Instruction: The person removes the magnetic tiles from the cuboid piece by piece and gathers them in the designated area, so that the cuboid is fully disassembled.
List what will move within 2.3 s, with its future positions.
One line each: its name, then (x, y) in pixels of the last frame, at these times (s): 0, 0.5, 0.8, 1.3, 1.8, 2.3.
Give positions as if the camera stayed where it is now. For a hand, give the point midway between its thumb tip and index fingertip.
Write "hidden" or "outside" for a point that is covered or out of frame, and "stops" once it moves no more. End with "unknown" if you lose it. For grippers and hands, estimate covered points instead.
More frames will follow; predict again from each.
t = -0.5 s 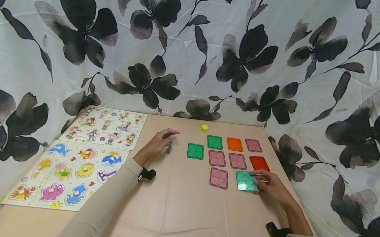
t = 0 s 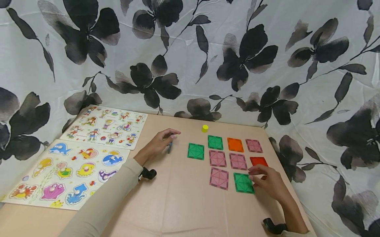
green square magnetic tile: (196, 151) (196, 151) (196, 151) (196, 151) (198, 153) (218, 159)
blue square magnetic tile: (170, 147) (170, 147) (170, 147) (167, 144) (170, 148) (181, 155)
left hand: (176, 135) (175, 135) (174, 135) (167, 142) (170, 148) (181, 156)
right hand: (248, 175) (214, 156) (200, 152) (194, 153) (197, 154) (217, 161)

